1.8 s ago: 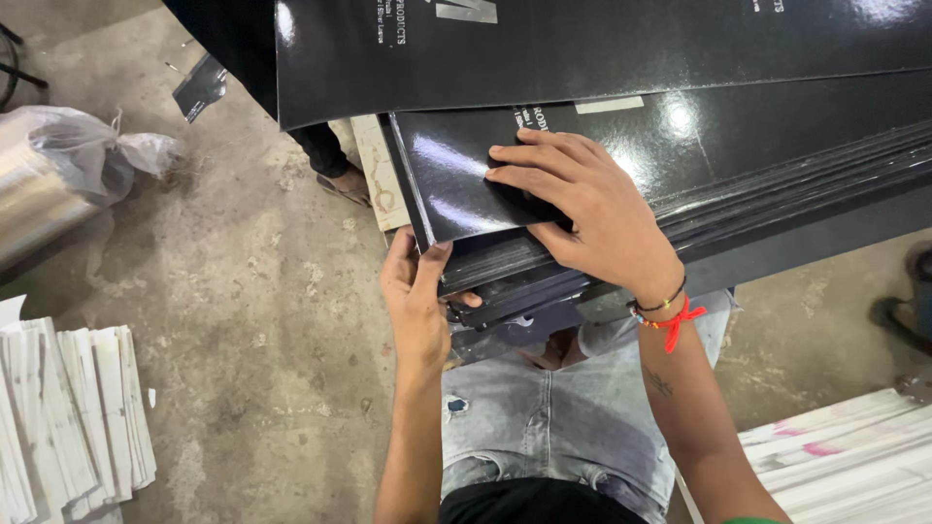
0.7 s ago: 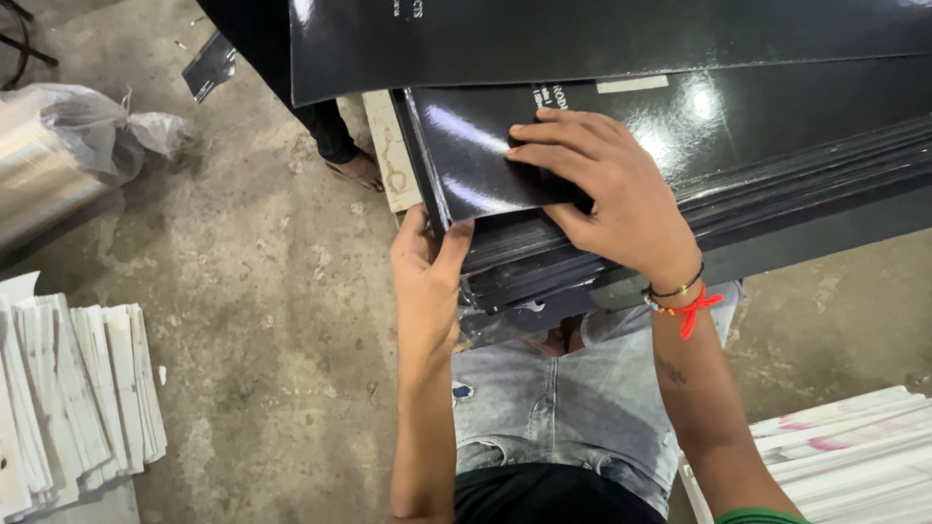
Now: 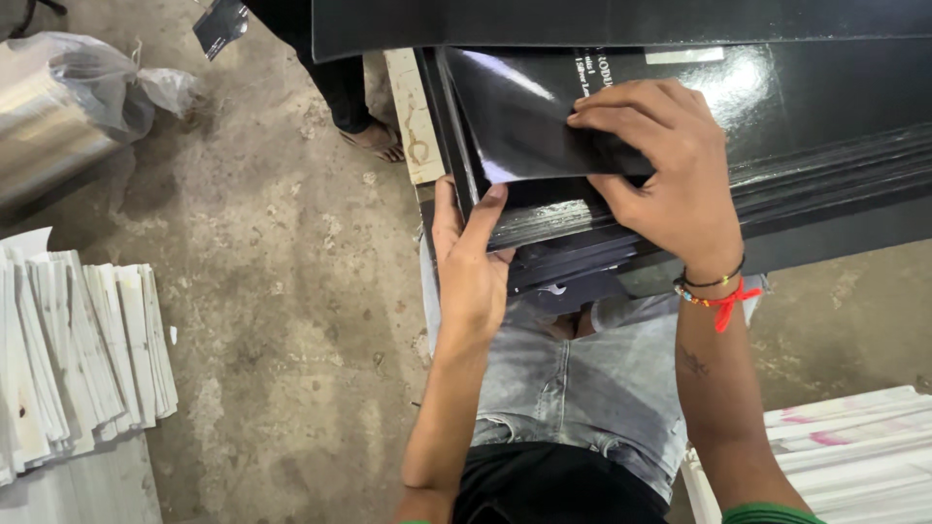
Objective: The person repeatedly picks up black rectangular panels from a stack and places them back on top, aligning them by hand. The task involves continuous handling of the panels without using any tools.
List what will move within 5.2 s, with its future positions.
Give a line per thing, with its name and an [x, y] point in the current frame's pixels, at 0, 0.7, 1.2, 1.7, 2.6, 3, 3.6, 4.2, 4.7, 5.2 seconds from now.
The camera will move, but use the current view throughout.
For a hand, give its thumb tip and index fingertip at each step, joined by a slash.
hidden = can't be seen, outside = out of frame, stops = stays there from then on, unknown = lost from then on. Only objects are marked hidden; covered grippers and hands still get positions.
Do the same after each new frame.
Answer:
glossy black printed panel: [714, 102] [684, 93] [657, 89] [664, 63] [659, 54] [647, 52] [647, 52] hidden hidden hidden
glossy black printed panel: hidden hidden hidden [541, 193] [541, 193] [658, 161] [677, 139] [680, 86] [805, 81] [628, 103]
left hand: [498, 189]/[477, 150] [501, 192]/[476, 169] [514, 194]/[494, 183] [514, 195]/[494, 182] [505, 191]/[486, 182] [501, 193]/[485, 182] [484, 208]/[476, 195] [490, 201]/[480, 185] [494, 198]/[478, 195] [490, 200]/[480, 182]
right hand: [596, 173]/[585, 132] [590, 174]/[574, 122] [588, 161]/[581, 130] [598, 169]/[585, 127] [574, 135]/[537, 89] [567, 206]/[573, 150] [586, 196]/[596, 160] [598, 153]/[611, 135] [783, 53]/[768, 34] [545, 213]/[532, 135]

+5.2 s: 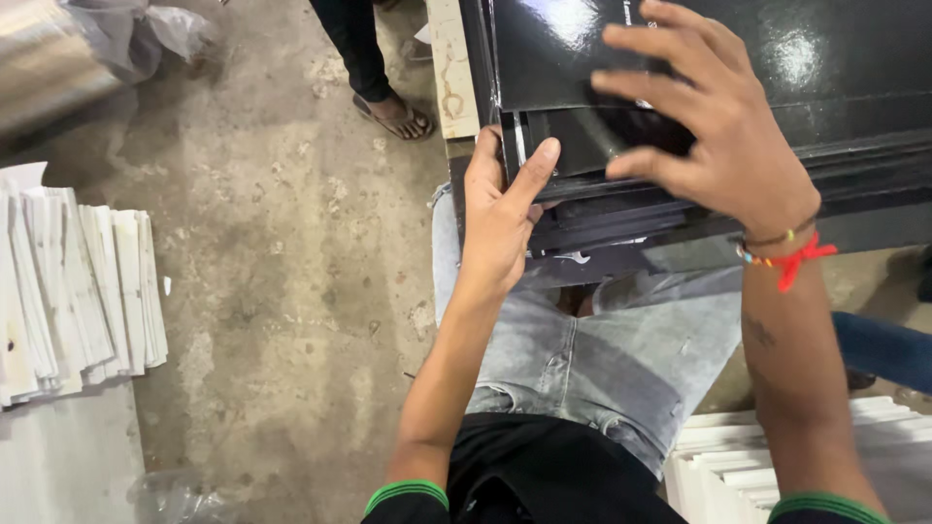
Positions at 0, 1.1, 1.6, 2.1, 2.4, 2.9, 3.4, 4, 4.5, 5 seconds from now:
glossy black printed panel: [721, 47] [688, 29] hidden hidden hidden hidden hidden hidden hidden hidden
glossy black printed panel: [714, 134] [723, 90] [768, 67] [721, 50] [695, 66] [680, 49] [680, 49] hidden hidden hidden
glossy black printed panel: hidden hidden [591, 113] [591, 113] [591, 113] [695, 130] [709, 99] [738, 85] [842, 95] [693, 73]
left hand: [548, 150]/[535, 133] [542, 150]/[527, 141] [527, 152]/[520, 126] [536, 133]/[528, 131] [541, 134]/[535, 129] [545, 127]/[531, 127] [542, 153]/[525, 134] [523, 150]/[514, 126] [538, 138]/[529, 142] [542, 140]/[531, 127]
right hand: [605, 167]/[604, 81] [626, 154]/[643, 126] [675, 96]/[681, 82] [763, 95]/[725, 61] [606, 111]/[588, 54] [607, 189]/[616, 113] [617, 146]/[622, 107] [703, 78]/[730, 88] [817, 89]/[809, 74] [609, 109]/[609, 58]

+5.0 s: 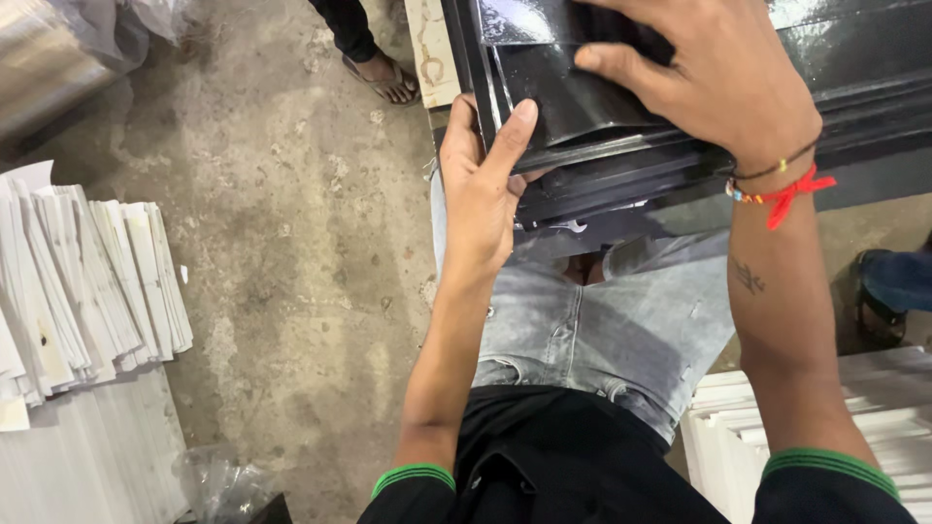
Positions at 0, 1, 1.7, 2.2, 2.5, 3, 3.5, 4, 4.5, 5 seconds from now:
glossy black printed panel: [684, 82] [725, 32] [778, 33] [713, 32] [670, 31] [656, 25] hidden hidden hidden hidden
glossy black printed panel: hidden [587, 73] [587, 73] [587, 73] [587, 73] [650, 81] [678, 29] [717, 35] [875, 13] [660, 44]
left hand: [526, 108]/[515, 94] [504, 109]/[504, 91] [502, 113]/[494, 92] [510, 103]/[508, 104] [522, 101]/[511, 98] [524, 97]/[509, 105] [500, 94]/[496, 118] [515, 102]/[501, 112] stops
right hand: [602, 67]/[600, 7] [643, 68]/[660, 49] [725, 13]/[756, 16] [899, 22]/[885, 6] [602, 73]/[591, 51] [571, 156]/[587, 55] [600, 114]/[626, 70] [664, 40]/[702, 30] [814, 23]/[827, 13] [611, 80]/[565, 53]

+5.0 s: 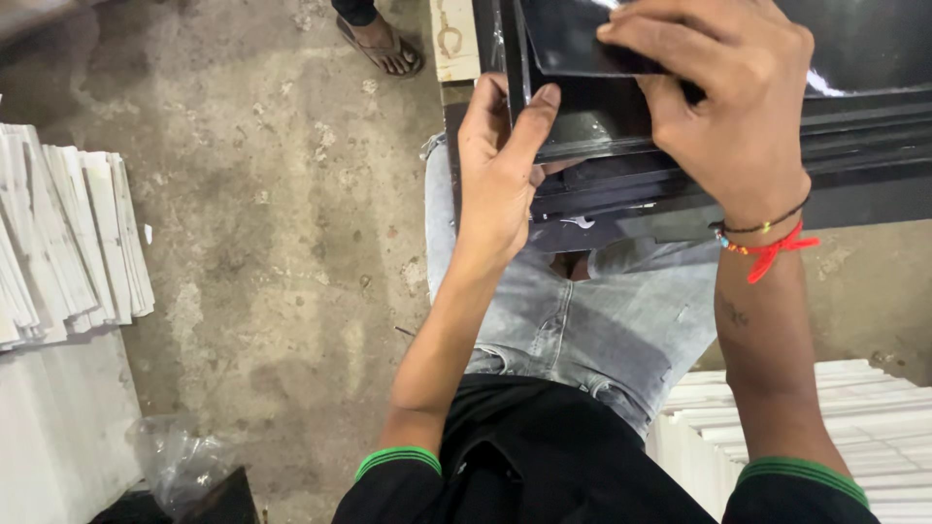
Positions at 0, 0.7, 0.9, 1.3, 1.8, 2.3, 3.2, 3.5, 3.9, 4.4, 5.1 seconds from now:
glossy black printed panel: [721, 41] [714, 40] [730, 37] [733, 4] hidden hidden hidden hidden hidden hidden hidden
glossy black printed panel: [619, 109] [619, 109] [708, 108] [732, 61] [772, 41] [895, 32] [722, 33] [722, 35] hidden hidden hidden
glossy black printed panel: hidden hidden hidden hidden [612, 83] [612, 83] [612, 83] [712, 97] [731, 64] [768, 53] [725, 61]
left hand: [551, 91]/[539, 101] [554, 92]/[536, 99] [539, 93]/[537, 104] [543, 88]/[537, 97] [551, 91]/[534, 97] [561, 88]/[538, 101] [558, 84]/[537, 98] [565, 83]/[542, 77] [537, 81]/[537, 77] [544, 86]/[535, 89] [541, 83]/[532, 88]
right hand: [656, 75]/[615, 40] [619, 150]/[641, 70] [639, 131]/[682, 61] [649, 127]/[671, 99] [717, 36]/[735, 42] [864, 4]/[884, 14] [630, 94]/[651, 22] [615, 146]/[661, 60] [624, 135]/[656, 79] [690, 59]/[716, 53] [702, 59]/[704, 33]

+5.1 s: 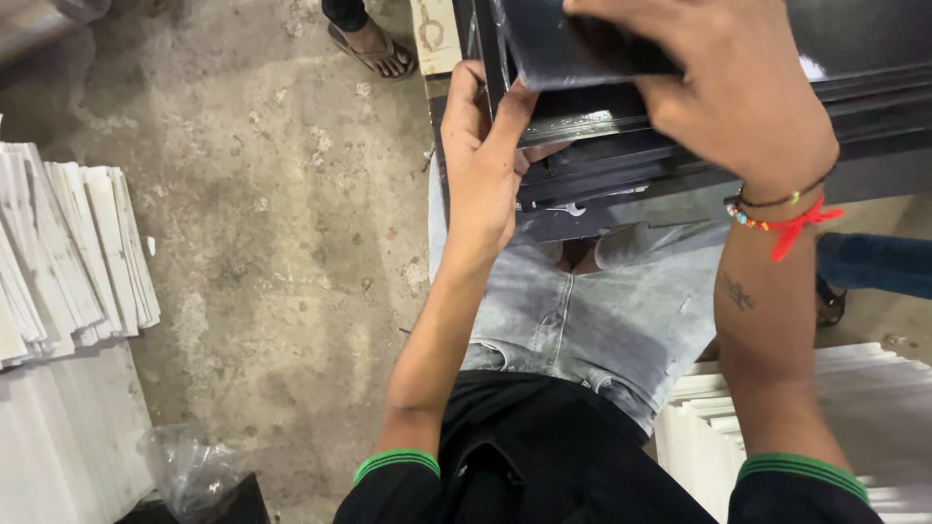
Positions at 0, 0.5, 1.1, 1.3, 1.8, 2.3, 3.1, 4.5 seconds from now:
glossy black printed panel: [604, 105] [604, 105] [693, 52] [701, 40] [778, 37] [749, 36] [674, 33] hidden
glossy black printed panel: hidden hidden hidden hidden [618, 62] [618, 62] [666, 94] [783, 37]
left hand: [526, 71]/[518, 78] [528, 77]/[518, 79] [539, 70]/[521, 73] [540, 71]/[523, 72] [529, 71]/[513, 81] [533, 84]/[515, 91] [547, 82]/[520, 83] [523, 69]/[511, 79]

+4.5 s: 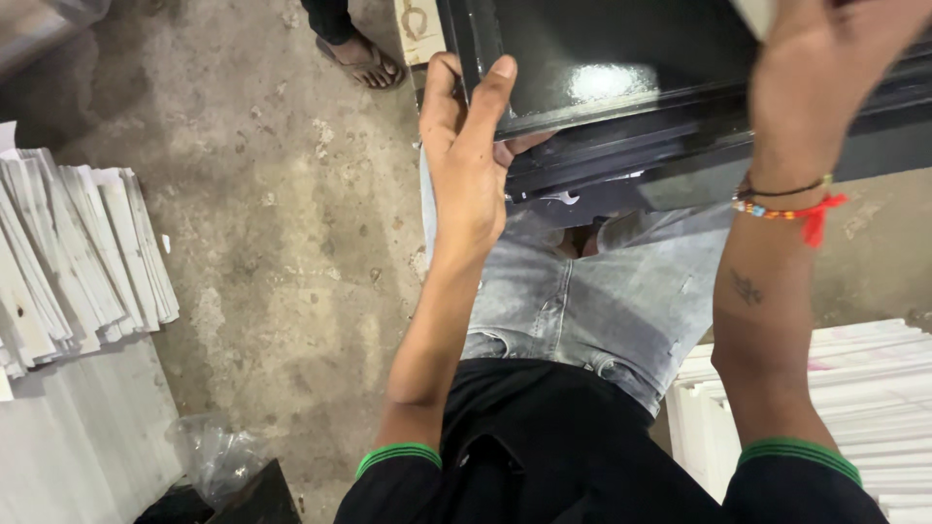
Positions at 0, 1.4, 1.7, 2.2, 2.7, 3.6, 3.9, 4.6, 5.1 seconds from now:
glossy black printed panel: [779, 17] outside hidden hidden hidden hidden hidden hidden hidden
glossy black printed panel: [619, 51] [673, 40] [701, 17] [738, 15] [700, 15] [630, 16] hidden hidden hidden
glossy black printed panel: hidden hidden [578, 60] [578, 60] [578, 60] [650, 54] [761, 19] [693, 15] [651, 13]
left hand: [502, 68]/[491, 78] [498, 60]/[499, 82] [488, 63]/[493, 91] [494, 73]/[489, 92] [496, 72]/[492, 79] [507, 73]/[497, 81] [513, 72]/[492, 77] [513, 69]/[514, 25] [532, 66]/[523, 18]
right hand: [794, 2]/outside [665, 73]/[658, 22] [665, 46]/[668, 18] [682, 49]/[711, 8] [768, 43]/outside [631, 90]/[647, 27] [706, 23]/outside unknown

